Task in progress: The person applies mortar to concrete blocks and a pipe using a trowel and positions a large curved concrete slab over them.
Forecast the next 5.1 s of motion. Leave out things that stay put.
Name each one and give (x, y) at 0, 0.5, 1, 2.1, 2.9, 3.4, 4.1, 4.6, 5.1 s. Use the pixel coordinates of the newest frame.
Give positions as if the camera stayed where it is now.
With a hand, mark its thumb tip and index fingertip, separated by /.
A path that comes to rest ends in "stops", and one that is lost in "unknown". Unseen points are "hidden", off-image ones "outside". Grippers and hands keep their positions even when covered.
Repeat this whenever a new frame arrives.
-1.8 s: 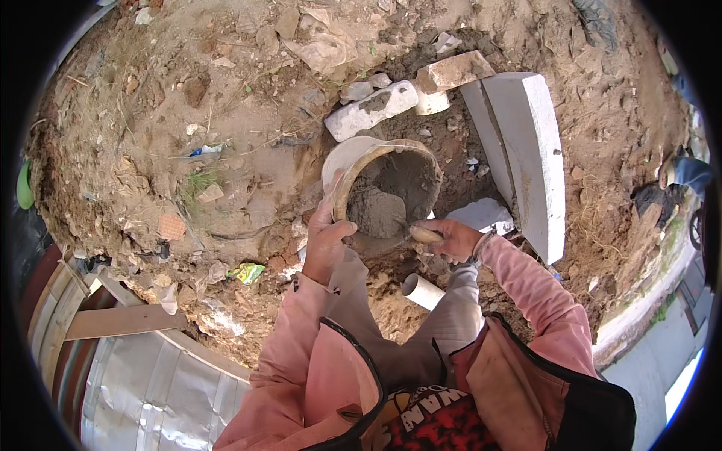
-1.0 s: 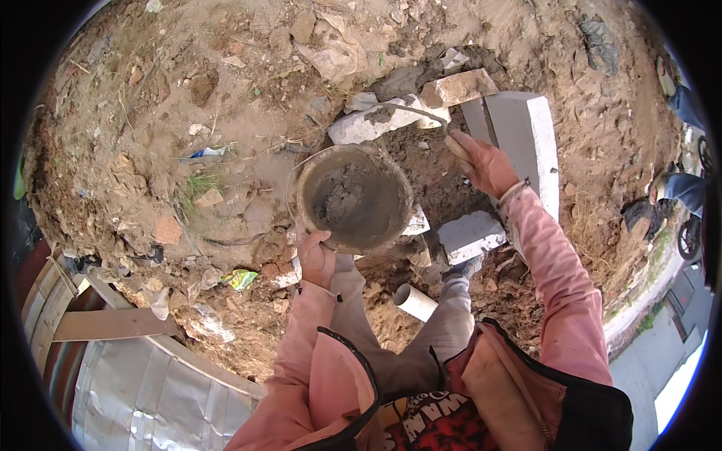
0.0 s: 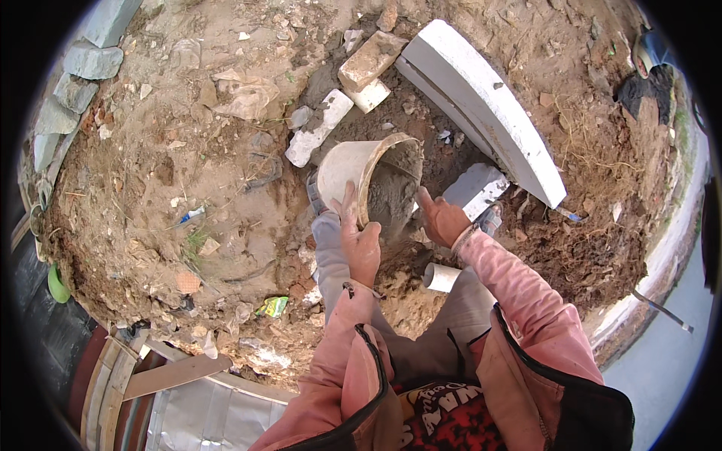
nearly empty beige mortar bucket: (372, 186) (378, 193) (347, 210) (377, 171) (399, 174) (412, 191) (302, 226) (309, 222) (311, 220)
steel trowel with wooden handle: (406, 196) (390, 220) (368, 107) (389, 177) (405, 206) (408, 215) (405, 161) (379, 119) (375, 112)
left hand: (376, 225)/(353, 186) (346, 223)/(330, 188) (326, 245)/(311, 218) (350, 205)/(333, 169) (379, 200)/(367, 165) (385, 220)/(381, 179) (279, 262)/(255, 237) (283, 259)/(261, 237) (286, 256)/(266, 233)
right hand: (427, 220)/(426, 201) (431, 248)/(416, 230) (381, 153)/(387, 128) (422, 214)/(415, 191) (430, 241)/(425, 214) (433, 250)/(422, 232) (378, 195)/(397, 179) (382, 147)/(377, 150) (384, 130)/(373, 134)

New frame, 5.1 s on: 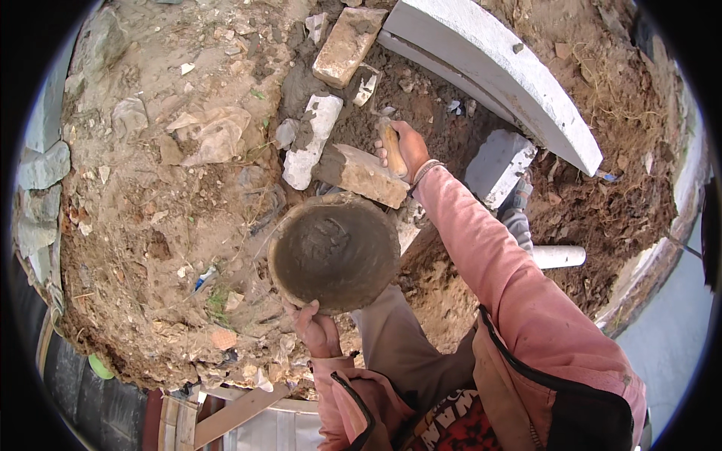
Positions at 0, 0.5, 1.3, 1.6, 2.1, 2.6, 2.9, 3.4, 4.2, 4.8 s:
nearly empty beige mortar bucket: (334, 254) (332, 253) (336, 250) (335, 249) (331, 254) (334, 252) (341, 246) (344, 243) (413, 186) (475, 177)
steel trowel with wooden handle: (375, 104) (365, 108) (402, 126) (381, 117) (373, 77) (377, 71) (365, 62) (389, 108) (436, 165) (483, 181)
left hand: (316, 304)/(288, 280) (315, 305)/(285, 283) (320, 302)/(293, 279) (318, 300)/(291, 277) (319, 305)/(292, 283) (323, 301)/(298, 278) (327, 294)/(301, 270) (328, 291)/(301, 266) (393, 233)/(365, 196) (447, 206)/(433, 163)
right hand: (391, 123)/(379, 131) (389, 131)/(369, 134) (419, 169)/(425, 145) (399, 143)/(398, 133) (409, 90)/(396, 77) (430, 77)/(410, 68) (405, 58)/(384, 52) (386, 120)/(386, 126) (460, 223)/(454, 190) (511, 229)/(503, 197)

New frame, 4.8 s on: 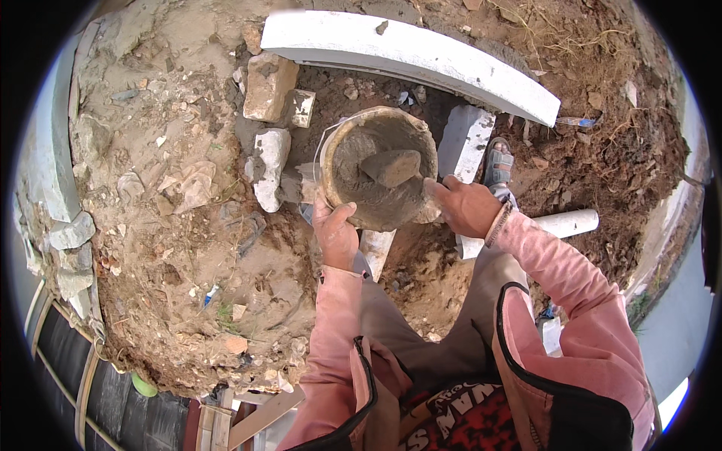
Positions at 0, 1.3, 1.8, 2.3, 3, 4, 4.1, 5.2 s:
nearly empty beige mortar bucket: (378, 169) (341, 199) (311, 255) (312, 261) (311, 260) (299, 254) (298, 253) (280, 285)
steel trowel with wooden handle: (398, 169) (368, 213) (280, 134) (269, 182) (280, 131) (319, 165) (323, 163) (288, 290)
left hand: (352, 204)/(334, 169) (321, 242)/(298, 213) (302, 296)/(284, 276) (305, 301)/(287, 285) (302, 302)/(287, 288) (296, 292)/(277, 276) (296, 291)/(276, 275) (284, 324)/(256, 300)
right hand: (445, 209)/(425, 178) (429, 238)/(408, 221) (306, 169)/(304, 143) (311, 207)/(297, 183) (316, 162)/(309, 140) (354, 190)/(359, 177) (362, 197)/(364, 181) (378, 345)/(351, 308)

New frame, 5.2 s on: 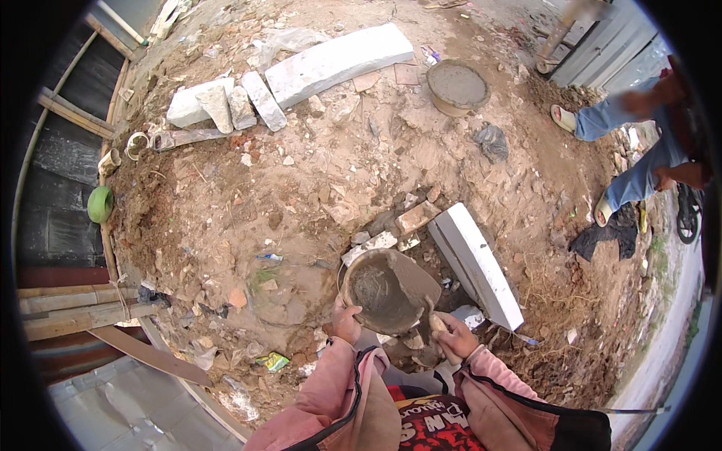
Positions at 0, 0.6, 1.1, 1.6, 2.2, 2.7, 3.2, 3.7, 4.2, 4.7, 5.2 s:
nearly empty beige mortar bucket: (384, 291) (341, 195) (311, 18) hidden hidden hidden hidden hidden hidden hidden hidden
steel trowel with wooden handle: (420, 289) (441, 278) (446, 269) (508, 80) (495, 58) (489, 118) (471, 202) (418, 280) (428, 252) (444, 282) (438, 294)
full beige mortar bucket: (457, 87) (457, 87) (457, 87) (457, 87) (464, 101) (451, 158) (427, 239) (433, 278) stops
left hand: (359, 309)/(352, 287) (326, 215)/(315, 200) (327, 63)/(303, 59) (334, 90)/(330, 71) (314, 85)/(320, 62) unknown
right hand: (433, 331)/(432, 312) (438, 301)/(446, 292) (436, 300)/(447, 294) (499, 112)/(507, 103) (486, 73)/(490, 69) unknown

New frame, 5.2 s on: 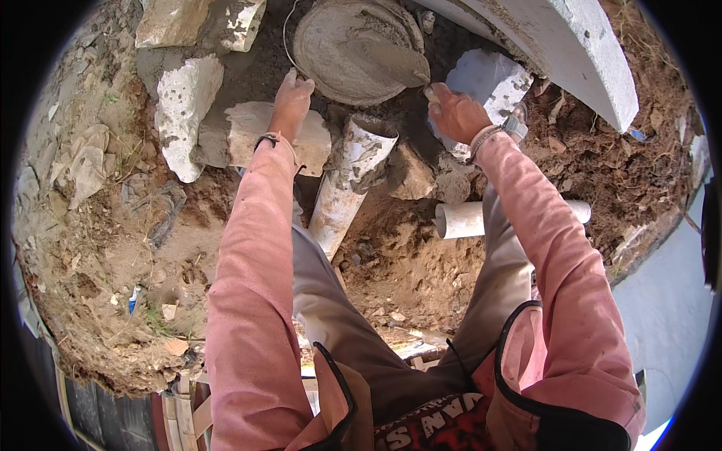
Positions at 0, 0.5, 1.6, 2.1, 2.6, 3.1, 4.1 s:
steel trowel with wooden handle: (397, 65) (369, 68) (383, 175) (398, 29) (370, 69) (398, 141) (401, 195)
left hand: (315, 76)/(301, 69) (313, 77)/(307, 71) (314, 180)/(330, 167) (302, 125)/(302, 116) (278, 71)/(296, 76) (307, 197)/(320, 182) (310, 193)/(327, 172)
right hand: (437, 106)/(442, 92) (386, 85)/(388, 75) (419, 230)/(420, 201) (444, 76)/(442, 55) (387, 83)/(388, 79) (454, 184)/(439, 152) (468, 214)/(452, 191)

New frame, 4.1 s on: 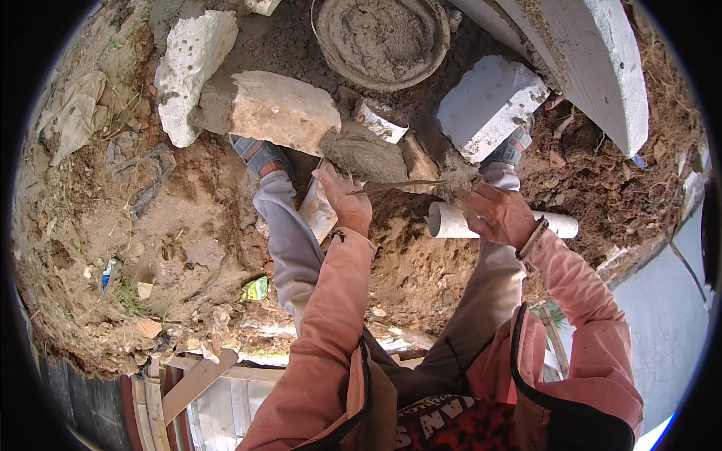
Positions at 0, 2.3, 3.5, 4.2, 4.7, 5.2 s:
steel trowel with wooden handle: (408, 186) (449, 293) (489, 181) (496, 187) (497, 186) (473, 190)
left hand: (312, 173)/(329, 154) (397, 185)/(397, 188) (385, 178)/(384, 173) (379, 177)/(380, 173) (373, 177)/(378, 174) (388, 184)/(390, 181)
right hand: (474, 214)/(462, 189) (439, 224)/(431, 226) (462, 211)/(467, 209) (451, 211)/(460, 204) (468, 198)/(477, 193) (461, 203)/(472, 190)

